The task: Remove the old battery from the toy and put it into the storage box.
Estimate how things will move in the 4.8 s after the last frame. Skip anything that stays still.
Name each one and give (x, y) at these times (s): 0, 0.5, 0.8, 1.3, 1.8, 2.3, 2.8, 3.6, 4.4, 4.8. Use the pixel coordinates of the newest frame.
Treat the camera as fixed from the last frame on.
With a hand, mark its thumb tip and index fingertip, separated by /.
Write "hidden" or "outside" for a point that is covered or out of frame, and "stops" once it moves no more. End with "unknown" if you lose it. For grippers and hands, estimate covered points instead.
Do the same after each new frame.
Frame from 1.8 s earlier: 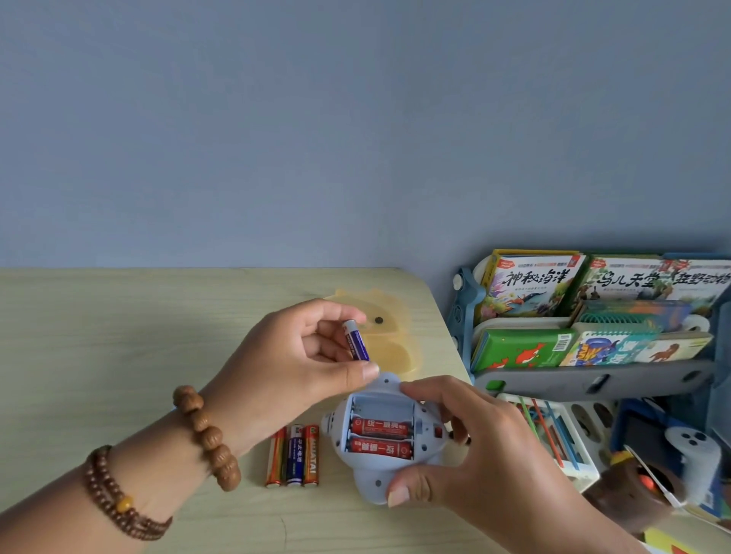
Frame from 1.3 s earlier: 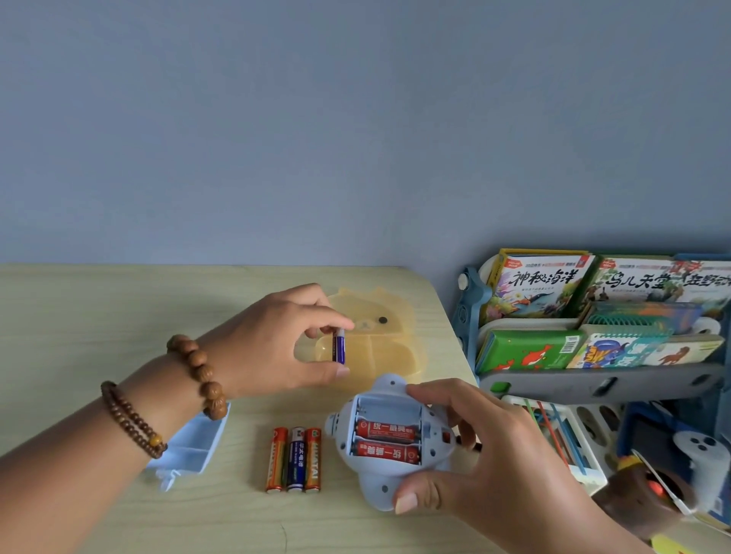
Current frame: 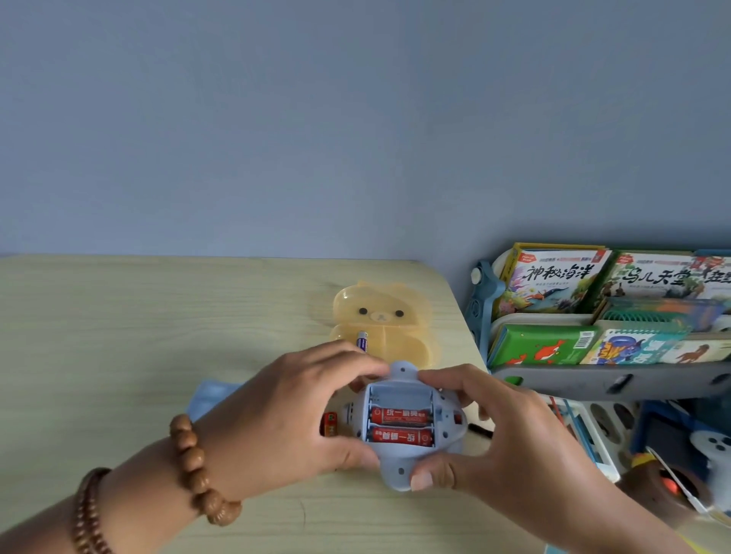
light blue plastic toy: (402, 423) (400, 424) (396, 420) (397, 421) (407, 431) (406, 427) (404, 427) (398, 429) (420, 422) (421, 423)
red battery: (400, 417) (414, 419) (407, 424) (409, 426) (408, 425) (452, 345) (404, 320) (372, 353) stops
left hand: (390, 466)/(398, 365) (395, 480)/(398, 380) (392, 483)/(398, 390) (388, 476)/(401, 394) (391, 482)/(396, 386) (391, 482)/(394, 383) (386, 483)/(393, 382) (378, 478)/(389, 383) (444, 440)/(412, 372) (450, 427)/(413, 365)
right hand: (405, 505)/(408, 381) (375, 412)/(386, 352) (372, 419)/(381, 356) (378, 421)/(384, 352) (386, 430)/(388, 420) (448, 333)/(437, 305) (390, 348)/(399, 301) (403, 393)/(398, 329) (419, 494)/(399, 388) (416, 486)/(399, 384)

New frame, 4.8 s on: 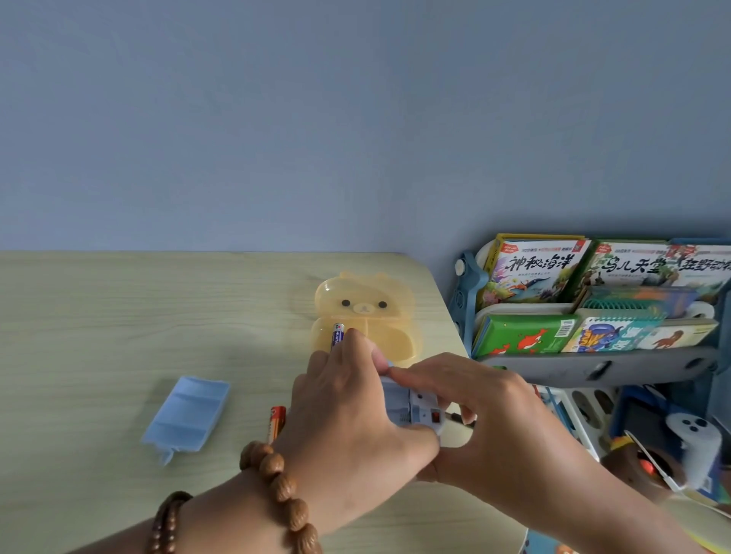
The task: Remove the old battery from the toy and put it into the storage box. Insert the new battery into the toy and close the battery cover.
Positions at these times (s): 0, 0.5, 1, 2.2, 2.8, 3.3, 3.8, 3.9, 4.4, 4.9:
light blue plastic toy: (402, 414) (391, 418) (387, 426) (380, 420) (378, 419) (375, 419) (373, 420) (375, 419) (376, 426) (373, 426)
red battery: hidden (386, 437) (375, 366) (329, 340) (323, 341) stops
orange battery: hidden hidden hidden (273, 435) (273, 435) (272, 430) (292, 378) (307, 384) (380, 377) (379, 384)
left hand: (431, 416)/(394, 356) (421, 456)/(397, 417) (399, 378)/(386, 373) (327, 354)/(344, 331) (303, 363)/(302, 333) (273, 476)/(287, 392) (300, 408)/(314, 358) (314, 404)/(331, 359) (383, 390)/(389, 362) (383, 396)/(390, 374)
right hand: (397, 477)/(380, 375) (397, 472)/(385, 377) (393, 487)/(381, 379) (399, 496)/(383, 381) (396, 491)/(383, 378) (393, 490)/(379, 378) (390, 489)/(377, 374) (390, 491)/(376, 375) (388, 491)/(379, 385) (388, 486)/(374, 392)

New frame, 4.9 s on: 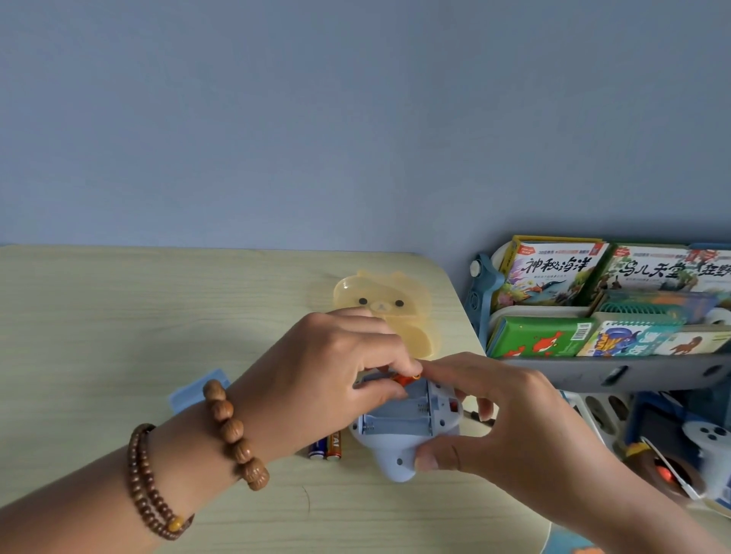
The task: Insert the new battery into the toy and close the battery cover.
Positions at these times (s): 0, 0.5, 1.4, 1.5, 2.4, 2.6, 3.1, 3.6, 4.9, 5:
orange battery: (403, 379) (404, 381) (400, 389) (400, 389) (400, 392) (401, 391) (403, 391) (414, 392) (402, 390) (401, 390)
dark blue and silver battery: (318, 448) (318, 448) (318, 448) (318, 448) (318, 448) (318, 448) (326, 385) (405, 404) (396, 409) (395, 408)
left hand: (407, 391)/(414, 370) (405, 389)/(418, 373) (413, 497)/(416, 365) (417, 496)/(419, 363) (356, 515)/(377, 346) (322, 505)/(340, 365) (355, 415)/(339, 383) (422, 433)/(405, 394) (383, 389)/(371, 383) (386, 393)/(377, 386)
right hand: (414, 479)/(400, 386) (412, 476)/(400, 385) (421, 385)/(423, 378) (417, 383)/(426, 382) (420, 476)/(418, 372) (419, 477)/(417, 376) (419, 476)/(420, 383) (421, 479)/(417, 385) (415, 476)/(416, 382) (413, 475)/(413, 381)

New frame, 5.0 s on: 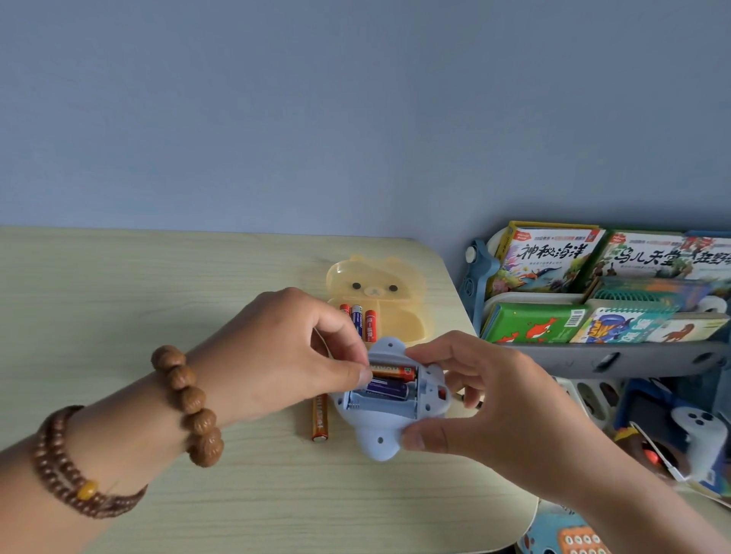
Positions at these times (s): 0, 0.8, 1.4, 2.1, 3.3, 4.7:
light blue plastic toy: (387, 395) (385, 397) (386, 393) (388, 394) (407, 407) (388, 400)
orange battery: (320, 417) (320, 417) (320, 417) (336, 339) hidden (381, 417)
left hand: (376, 375)/(367, 368) (387, 383)/(358, 361) (336, 464)/(329, 359) (347, 361)/(359, 327) (425, 399)/(432, 387) (404, 471)/(392, 347)
right hand: (402, 454)/(404, 362) (402, 456)/(401, 363) (406, 451)/(402, 361) (407, 452)/(404, 359) (408, 454)/(402, 368) (407, 401)/(398, 360)

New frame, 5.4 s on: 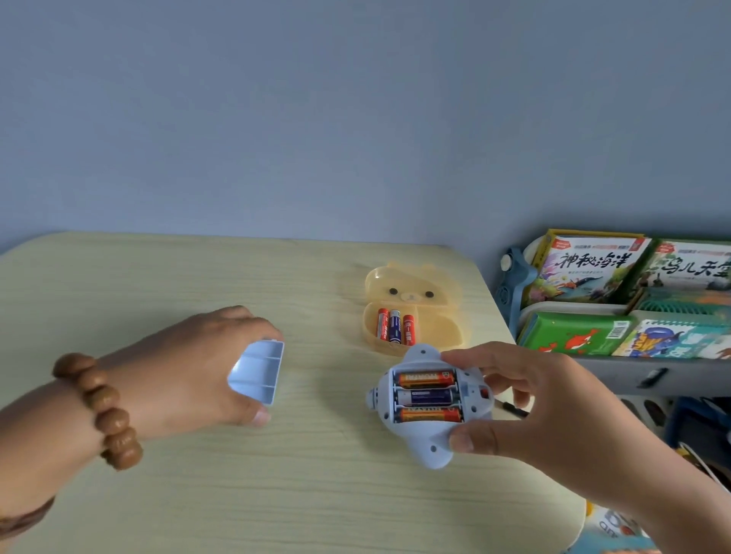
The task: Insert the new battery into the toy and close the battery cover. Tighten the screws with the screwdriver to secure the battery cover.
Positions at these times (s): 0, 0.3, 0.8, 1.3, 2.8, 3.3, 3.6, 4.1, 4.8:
light blue battery cover: (257, 371) (276, 343) (348, 351) (397, 339) (428, 381) (422, 387) (421, 388) (420, 399) (413, 397)
small black screwdriver: (512, 409) (512, 409) (512, 409) (512, 409) hidden hidden hidden hidden (533, 391)
left hand: (279, 418)/(288, 350) (309, 329)/(299, 322) (371, 322)/(389, 327) (405, 361)/(417, 319) (444, 431)/(439, 347) (428, 431)/(428, 362) (430, 430)/(430, 362) (437, 442)/(446, 377) (441, 442)/(439, 380)
right hand: (446, 459)/(436, 360) (446, 455)/(439, 358) (441, 453)/(434, 360) (443, 447)/(437, 358) (437, 442)/(431, 364) (461, 365)/(431, 369) (455, 368)/(438, 352) (453, 379)/(440, 358) (524, 402)/(525, 402)

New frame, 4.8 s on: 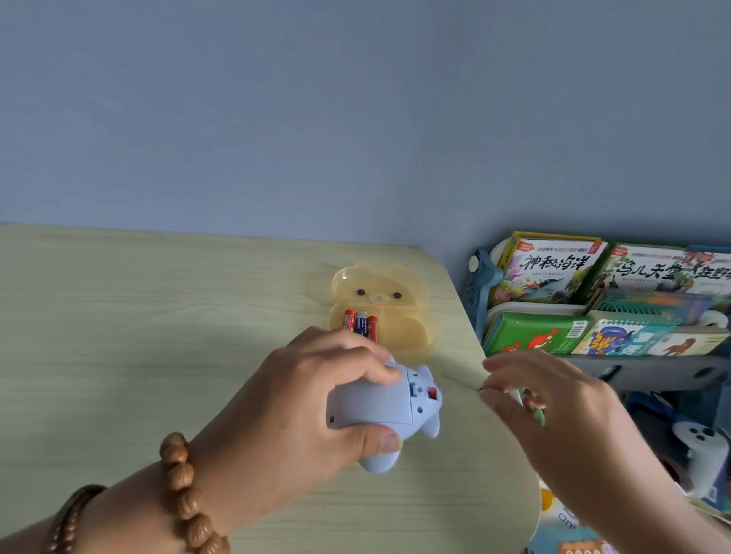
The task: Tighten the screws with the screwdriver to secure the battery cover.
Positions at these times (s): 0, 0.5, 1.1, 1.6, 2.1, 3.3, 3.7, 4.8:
small black screwdriver: (493, 392) (476, 373) (440, 375) (440, 379) (438, 381) (450, 371) (447, 376) (449, 366)
left hand: (400, 448)/(400, 383) (406, 449)/(406, 382) (411, 451)/(413, 372) (411, 450)/(412, 371) (410, 450)/(413, 367) (411, 448)/(409, 370) (412, 446)/(412, 363) (403, 450)/(401, 385)
right hand: (486, 402)/(486, 403) (477, 377)/(464, 376) (427, 343)/(411, 344) (418, 352)/(381, 307) (407, 342)/(372, 299) (425, 381)/(370, 318) (430, 379)/(368, 330) (453, 380)/(459, 384)

